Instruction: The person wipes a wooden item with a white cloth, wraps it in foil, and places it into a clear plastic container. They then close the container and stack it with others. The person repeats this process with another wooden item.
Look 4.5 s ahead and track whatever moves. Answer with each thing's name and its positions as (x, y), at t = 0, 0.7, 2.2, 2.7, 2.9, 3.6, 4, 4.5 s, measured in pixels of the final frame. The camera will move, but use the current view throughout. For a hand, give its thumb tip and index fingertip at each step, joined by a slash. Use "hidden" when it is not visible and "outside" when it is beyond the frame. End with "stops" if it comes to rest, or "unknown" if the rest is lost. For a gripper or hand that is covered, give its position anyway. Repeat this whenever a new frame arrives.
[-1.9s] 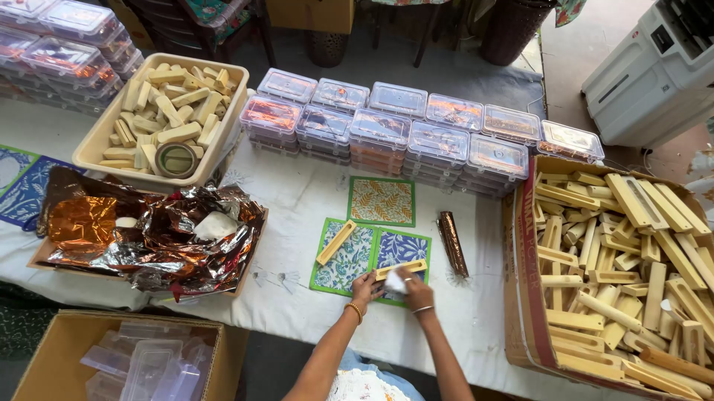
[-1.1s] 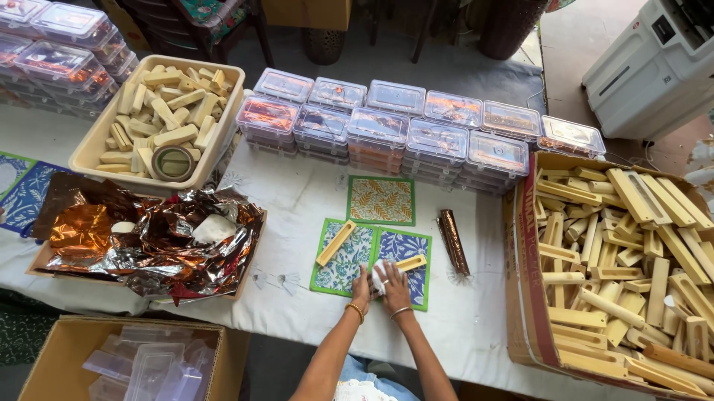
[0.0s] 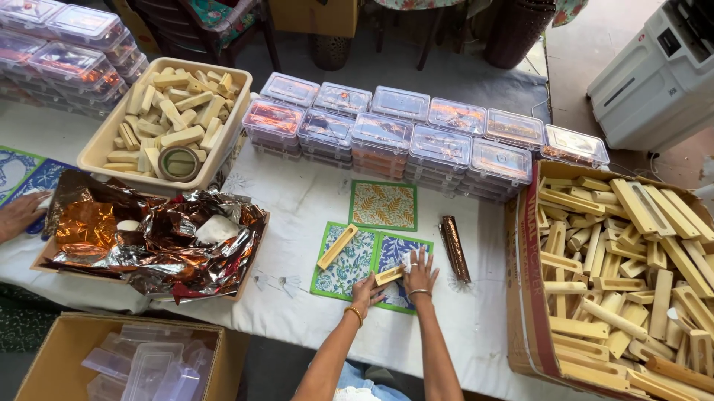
grooved wooden block: (398, 272) (398, 270) (395, 275) (391, 264) (392, 255) (419, 283) (418, 286) (412, 282)
white cloth: (411, 267) (414, 265) (389, 278) (432, 280) (399, 275) (413, 293) (413, 291) (406, 289)
left hand: (374, 270)/(380, 275) (373, 270)/(379, 275) (373, 272)/(381, 281) (379, 274)/(388, 278) (388, 275)/(396, 281) (410, 305)/(402, 297) (410, 300)/(401, 310) (397, 301)/(396, 302)
right hand: (402, 264)/(413, 248) (405, 264)/(410, 246) (399, 278)/(389, 284) (448, 281)/(433, 275) (432, 277)/(402, 265) (420, 265)/(418, 273) (420, 263)/(412, 262) (408, 263)/(408, 271)

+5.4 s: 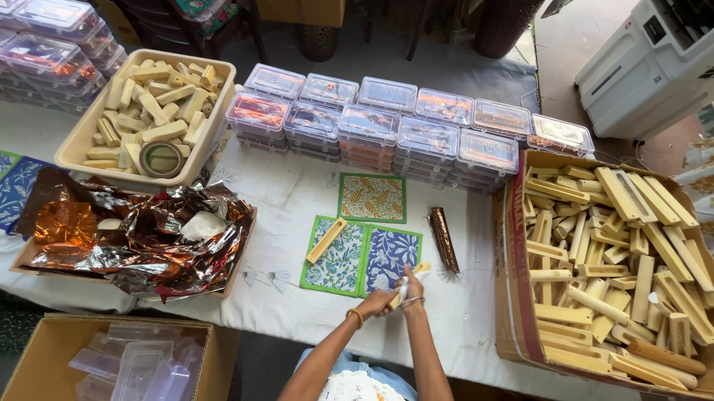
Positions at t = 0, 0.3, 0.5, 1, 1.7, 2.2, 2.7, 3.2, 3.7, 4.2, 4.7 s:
grooved wooden block: (408, 286) (405, 287) (396, 265) (399, 280) (401, 274) (398, 273) (388, 280) (387, 279) (391, 277) (406, 268) (404, 267)
white cloth: (403, 285) (409, 283) (387, 276) (407, 273) (415, 268) (395, 270) (407, 275) (410, 280) (413, 279) (419, 267) (399, 273)
left hand: (398, 290)/(393, 309) (395, 289)/(390, 304) (387, 273)/(385, 291) (388, 278)/(381, 293) (391, 277)/(381, 285) (389, 278)/(378, 296) (376, 283)/(371, 295) (381, 278)/(367, 279) (383, 271)/(375, 284) (403, 274)/(390, 276) (395, 278)/(386, 291)
right hand: (409, 264)/(408, 271) (415, 260)/(412, 267) (388, 256)/(388, 263) (414, 254)/(409, 262) (430, 248)/(421, 254) (404, 249)/(400, 257) (409, 248)/(404, 259) (401, 261)/(404, 271) (415, 253)/(409, 264) (441, 255)/(420, 252) (397, 252)/(398, 259)

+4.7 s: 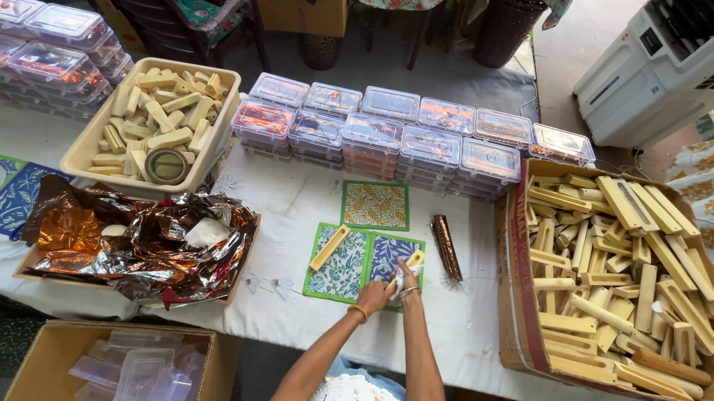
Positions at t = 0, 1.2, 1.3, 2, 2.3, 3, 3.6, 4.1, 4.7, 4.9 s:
grooved wooden block: (405, 272) (401, 290) (401, 285) (401, 293) (395, 267) (401, 286) (402, 289) (403, 265) (395, 263) (392, 265)
left hand: (396, 283)/(387, 296) (395, 292)/(389, 315) (396, 289)/(392, 311) (396, 296)/(382, 309) (390, 281)/(385, 301) (397, 291)/(398, 307) (397, 293)/(385, 303) (395, 279)/(397, 294) (395, 255)/(392, 244) (387, 251)/(387, 244)
right hand: (398, 257)/(399, 264) (411, 255)/(406, 263) (404, 255)/(400, 264) (415, 257)/(412, 265) (388, 260)/(389, 266) (414, 252)/(409, 258) (409, 258)/(411, 264) (395, 256)/(396, 265) (388, 285)/(390, 282) (390, 291)/(395, 289)

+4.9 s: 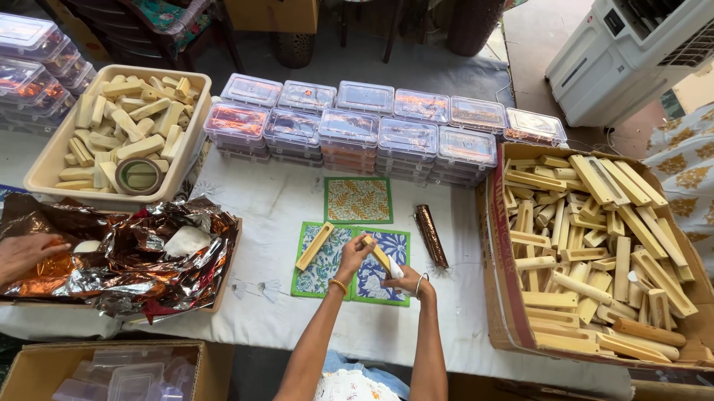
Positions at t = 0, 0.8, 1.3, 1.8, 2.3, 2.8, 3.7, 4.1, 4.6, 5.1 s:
grooved wooden block: (380, 256) (378, 264) (373, 264) (371, 268) (371, 261) (385, 269) (376, 273) (373, 271) (377, 282) (370, 271)
white cloth: (395, 270) (387, 268) (385, 269) (390, 278) (392, 267) (414, 243) (403, 248) (399, 259) (403, 284) (427, 259)
left hand: (375, 242)/(374, 235) (383, 258)/(375, 253) (374, 252)/(358, 260) (366, 250)/(358, 263) (364, 244)/(361, 259) (374, 264)/(376, 283) (367, 266)/(366, 286) (371, 271)/(355, 274) (373, 286)/(356, 283) (356, 276)/(358, 276)
right hand: (380, 282)/(385, 279) (373, 283)/(377, 280) (372, 286)/(378, 279) (381, 299)/(385, 286) (377, 284)/(383, 277) (413, 238)/(408, 238) (404, 238)/(392, 245) (398, 246)/(390, 256) (401, 263)/(397, 279) (421, 260)/(432, 259)

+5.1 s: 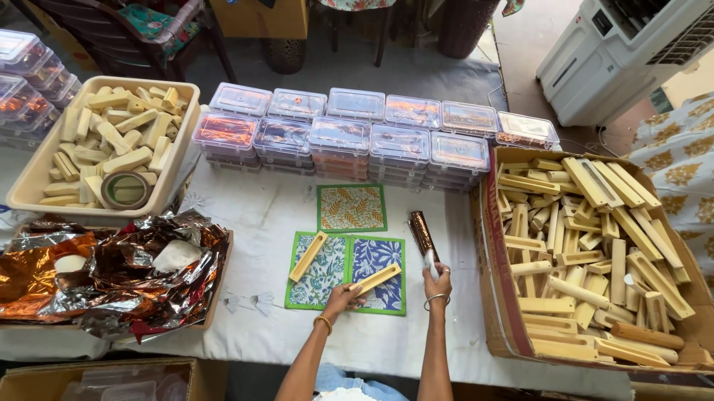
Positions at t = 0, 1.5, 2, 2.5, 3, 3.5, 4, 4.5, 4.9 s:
white cloth: (432, 265) (371, 281) (387, 276) (379, 278) (364, 281) (394, 272) (362, 281) (389, 274) (440, 288)
left hand: (361, 285)/(363, 285) (354, 279)/(362, 277) (354, 278)/(363, 277) (354, 277)/(363, 277) (351, 274)/(359, 276) (354, 276)/(364, 275) (345, 267)/(357, 279) (358, 279)/(362, 276) (357, 280)/(359, 277)
right hand: (425, 266)/(437, 265) (379, 283)/(379, 279) (388, 281)/(387, 277) (386, 284)/(384, 279) (369, 289)/(360, 274) (391, 281)/(390, 262) (350, 296)/(351, 276) (382, 280)/(380, 263) (419, 290)/(421, 277)

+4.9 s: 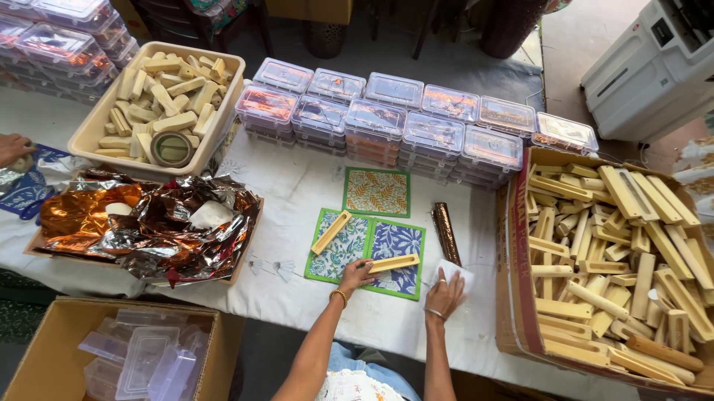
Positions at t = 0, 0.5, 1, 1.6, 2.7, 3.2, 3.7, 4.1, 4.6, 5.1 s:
grooved wooden block: (392, 264) (386, 277) (415, 260) (376, 260) (375, 259) (379, 265) (378, 263) (390, 255) stops
grooved wooden block: (330, 233) (330, 233) (369, 250) (376, 251) (379, 252) (380, 251) (377, 250) (391, 246) (389, 251) (387, 252)
left hand: (373, 262)/(375, 260) (345, 260)/(345, 242) (346, 254)/(353, 241) (345, 254)/(347, 237) (369, 255)/(368, 236) (380, 256)/(383, 241) (378, 258)/(379, 242) (367, 252)/(365, 234) (318, 228)/(316, 221) (131, 228)/(81, 244)
right hand: (434, 279)/(437, 267) (394, 289)/(395, 272) (416, 267)/(413, 261) (389, 269)/(390, 250) (379, 273)/(385, 256) (376, 274)/(381, 258) (375, 275)/(380, 260) (396, 267)/(402, 251) (409, 263)/(406, 260) (405, 267)/(405, 261)

